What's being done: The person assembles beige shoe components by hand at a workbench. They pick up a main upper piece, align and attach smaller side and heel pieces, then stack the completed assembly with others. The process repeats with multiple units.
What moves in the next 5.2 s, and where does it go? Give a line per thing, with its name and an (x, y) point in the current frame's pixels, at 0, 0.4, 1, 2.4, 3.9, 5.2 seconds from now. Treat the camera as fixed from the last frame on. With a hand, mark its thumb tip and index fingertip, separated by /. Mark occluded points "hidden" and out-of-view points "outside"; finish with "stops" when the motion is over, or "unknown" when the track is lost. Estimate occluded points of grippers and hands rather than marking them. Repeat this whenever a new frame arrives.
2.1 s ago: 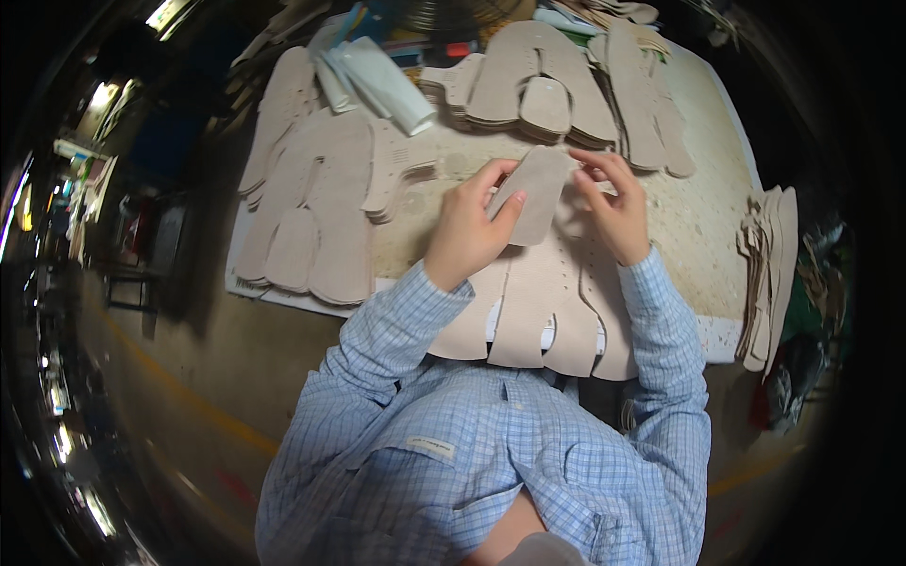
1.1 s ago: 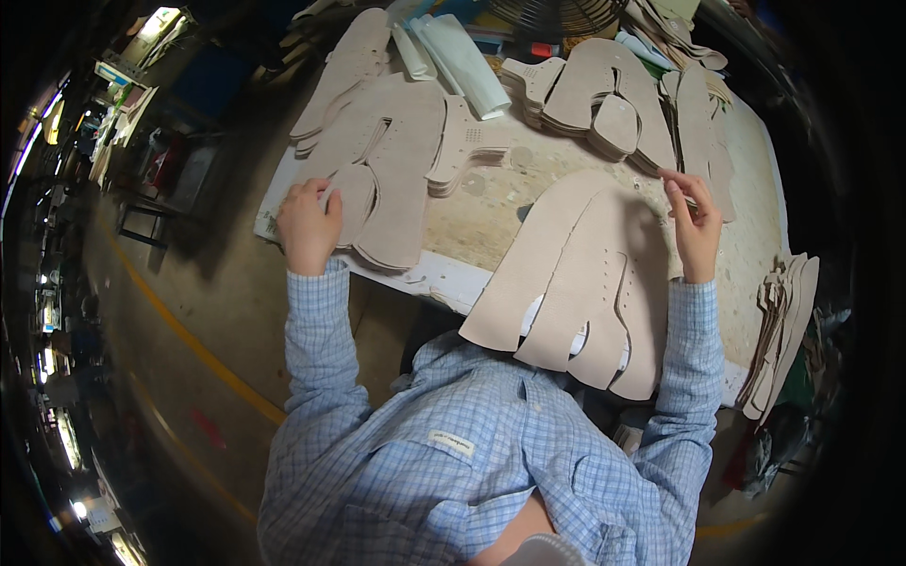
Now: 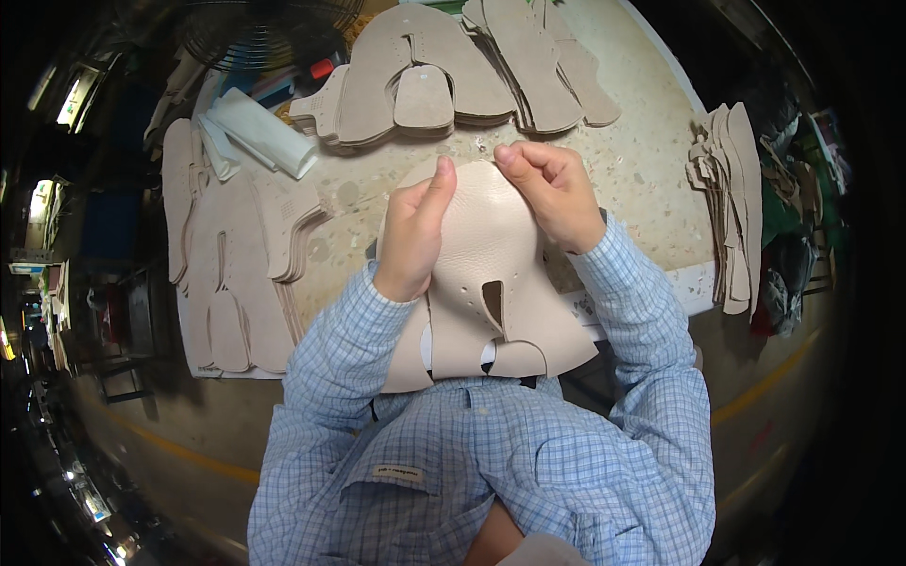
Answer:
beige U-shaped shoe upper: (488, 262) (489, 260) (479, 253) (457, 245) (452, 251) (475, 231)
left hand: (441, 159)/(483, 182) (431, 167)/(476, 188) (424, 159)/(469, 182) (378, 157)/(413, 188) (392, 128)/(389, 156) (476, 159)/(479, 152)
right hand: (495, 153)/(493, 183) (501, 150)/(507, 198) (496, 155)/(496, 164) (498, 171)/(482, 209) (473, 305)/(475, 282) (540, 183)/(516, 176)

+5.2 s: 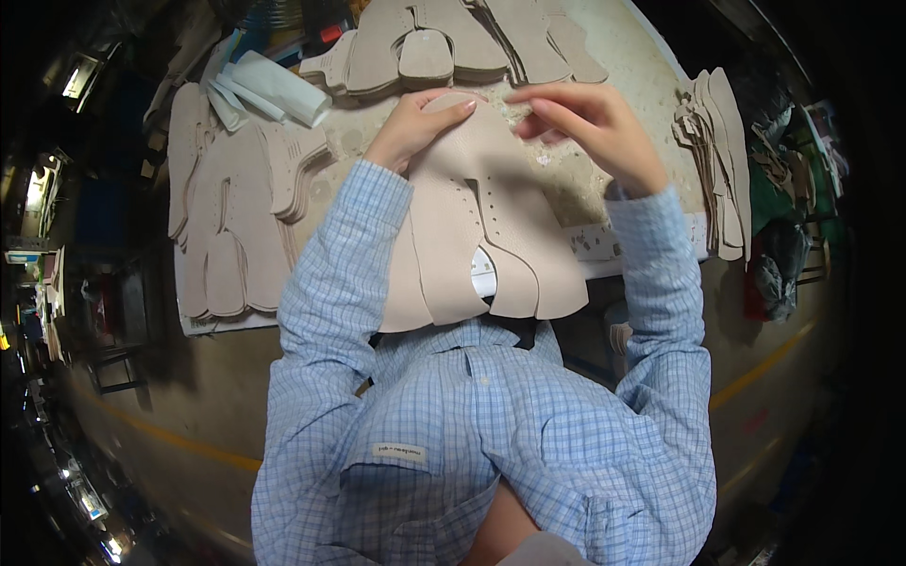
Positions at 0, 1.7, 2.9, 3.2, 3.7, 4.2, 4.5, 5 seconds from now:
beige U-shaped shoe upper: (474, 170) (474, 184) (558, 258) stops
beige U-shaped shoe upper: (403, 276) (403, 276) (400, 213) (345, 51) (455, 170) (450, 194) stops
left hand: (475, 105)/(477, 103) (469, 319)/(483, 313) (428, 104)/(404, 125) (309, 11)/(314, 45) (408, 94)/(430, 111) (388, 111)/(432, 129) (387, 116)/(430, 135) (389, 116)/(429, 146)
right hand: (534, 109)/(512, 107) (475, 73)/(489, 82) (539, 192)/(526, 187) (560, 118)/(539, 114) (490, 45)/(457, 78) (462, 90)/(438, 123) (463, 90)/(447, 132) (469, 86)/(453, 135)

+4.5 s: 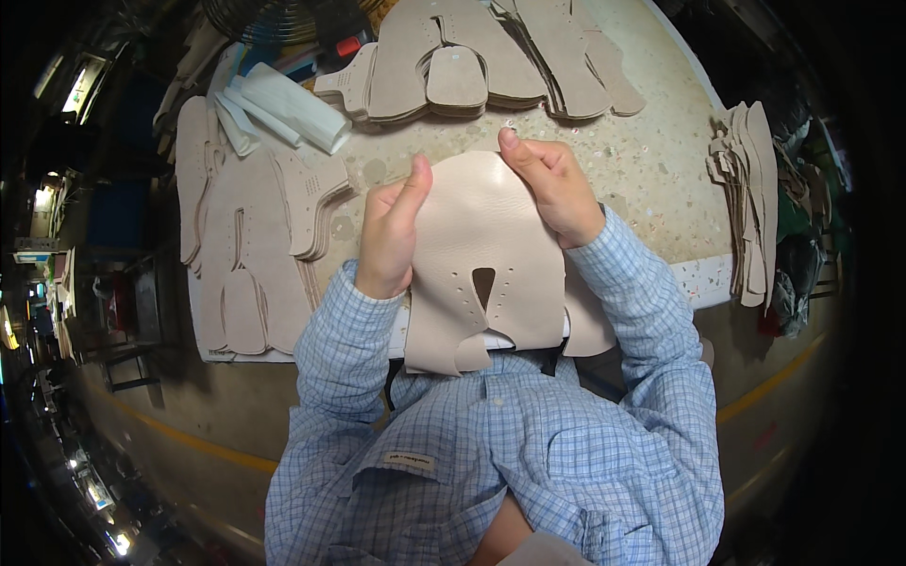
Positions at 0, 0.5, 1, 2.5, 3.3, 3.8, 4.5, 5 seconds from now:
beige U-shaped shoe upper: (483, 248) (483, 248) (472, 240) (482, 224) (460, 224) (468, 236) (487, 222) (487, 235)
left hand: (416, 159)/(462, 178) (418, 159)/(462, 191) (443, 167)/(458, 191) (447, 138)/(439, 163) (407, 119)/(407, 146) (395, 112)/(396, 139) (449, 163)/(461, 185) (419, 164)/(458, 192)
right hand: (503, 133)/(482, 177) (510, 129)/(489, 181) (465, 153)/(464, 178) (440, 174)/(462, 162) (488, 291)/(482, 265) (559, 397)/(584, 389) (539, 143)/(518, 137) (502, 153)/(502, 159)

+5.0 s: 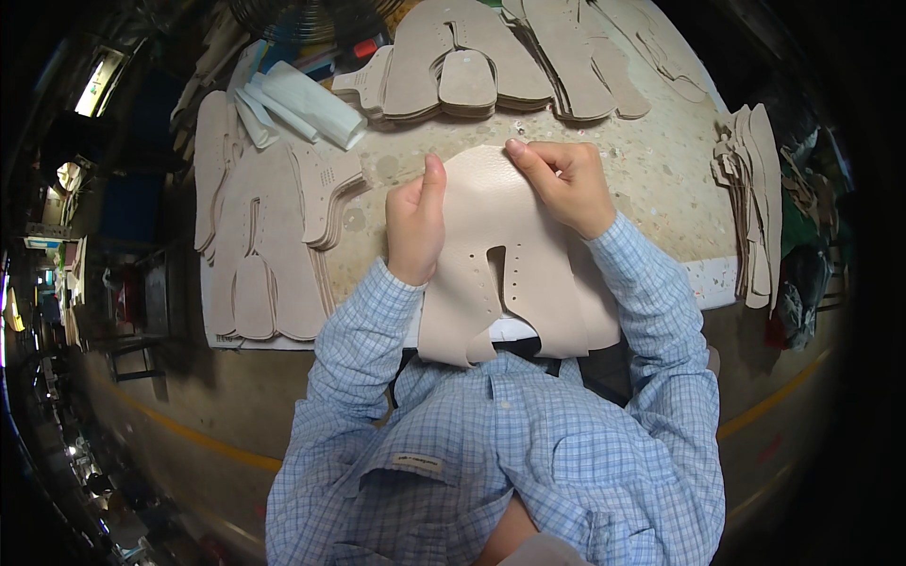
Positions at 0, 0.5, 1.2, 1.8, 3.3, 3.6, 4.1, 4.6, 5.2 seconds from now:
beige U-shaped shoe upper: (597, 300) (597, 300) (597, 300) (597, 300) (552, 224) (501, 242) (477, 159) (504, 188) (482, 193)
beige U-shaped shoe upper: (494, 229) (505, 224) (497, 233) (529, 211) (574, 187) (540, 188) (418, 144) (427, 196) (456, 200)
left hand: (430, 158)/(466, 187) (450, 153)/(469, 187) (492, 186)/(493, 184) (520, 303)/(515, 291) (569, 305)/(581, 252) (470, 237)/(454, 200) (398, 261)/(402, 239) (452, 283)/(437, 237) (410, 296)/(409, 254)
right hand: (508, 149)/(510, 156) (513, 143)/(514, 163) (475, 158)/(485, 161) (535, 102)/(545, 112) (587, 194)/(572, 169) (572, 197)/(550, 162) (611, 148)/(605, 113) (579, 245)/(576, 198) (554, 249)/(548, 203)

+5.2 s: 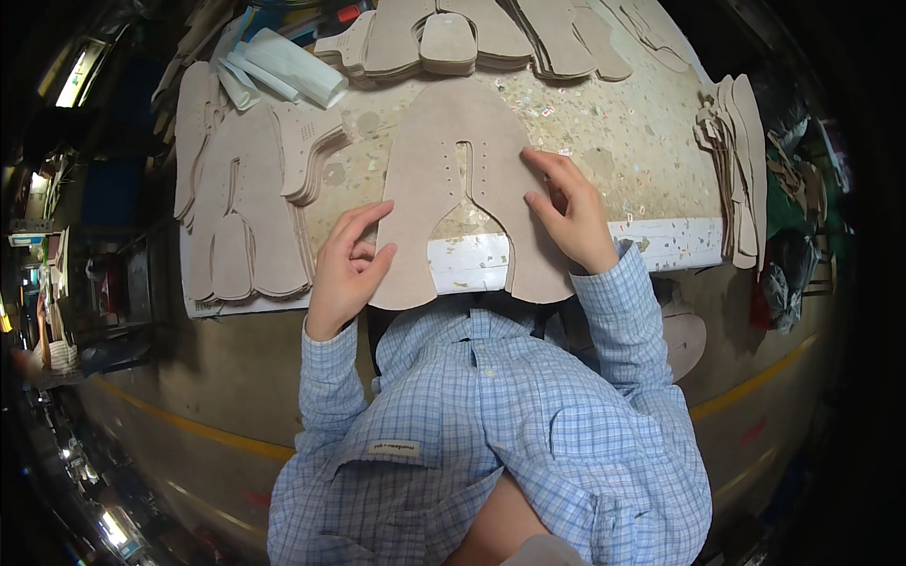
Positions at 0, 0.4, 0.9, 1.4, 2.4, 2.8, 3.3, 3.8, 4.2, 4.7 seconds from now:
beige U-shaped shoe upper: (462, 136) (432, 72) (457, 124) (456, 133) (243, 177) (231, 159) stops
beige U-shaped shoe upper: (436, 144) (466, 140) (466, 140) hidden hidden hidden hidden hidden hidden hidden
beige U-shaped shoe upper: (644, 28) (644, 28) (644, 28) (644, 28) (644, 28) (644, 28) (644, 28) (644, 28) outside outside
bunch of small beige leather heel and tongue pieces: hidden hidden hidden hidden hidden hidden hidden (659, 37) (645, 32) (642, 16)
left hand: (389, 248)/(389, 205) (335, 216)/(326, 137) (390, 246)/(385, 203) (394, 266)/(383, 225) (197, 278)/(189, 253) (190, 259)/(182, 244) (185, 273)/(178, 264) (430, 255)/(440, 238) (428, 258)/(439, 242) (426, 263)/(438, 249)
right hand: (536, 200)/(529, 155) (591, 142)/(567, 52) (539, 187)/(527, 146) (542, 202)/(544, 145) (298, 237)/(280, 199) (305, 204)/(291, 182) (349, 268)/(345, 253) (617, 58)/(626, 39) (662, 38)/(688, 61) (658, 16)/(676, 20)

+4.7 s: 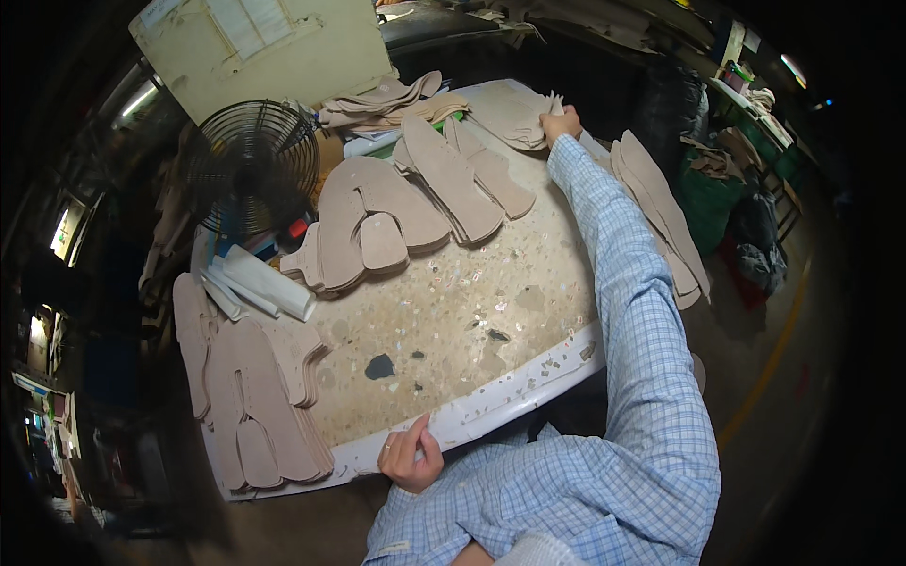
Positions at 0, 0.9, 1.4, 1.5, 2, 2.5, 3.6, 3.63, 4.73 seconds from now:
beige U-shaped shoe upper: (510, 113) (422, 392) (425, 387) (425, 387) (425, 387) (425, 387) (400, 344) (398, 346) (552, 227)
beige U-shaped shoe upper: hidden (545, 418) (460, 454) stops
bunch of small beige leather heel and tongue pieces: (529, 125) (447, 290) (415, 329) (415, 329) (428, 328) (420, 318) (359, 428) (364, 428) (352, 400)
left hand: (419, 430)/(424, 418) (310, 465)/(307, 451) (366, 418)/(354, 396) (382, 402)/(360, 371) (428, 356)/(418, 310) (410, 339)/(413, 301) (374, 434)/(324, 400) (381, 435)/(331, 400) (368, 420)/(315, 378)
right hand: (542, 117)/(557, 108) (419, 245)/(389, 211) (453, 308)/(447, 291) (488, 355)/(499, 332) (512, 330)/(523, 324) (563, 249)/(568, 248) (422, 314)/(435, 298) (418, 316)/(432, 301) (648, 182)/(638, 145)

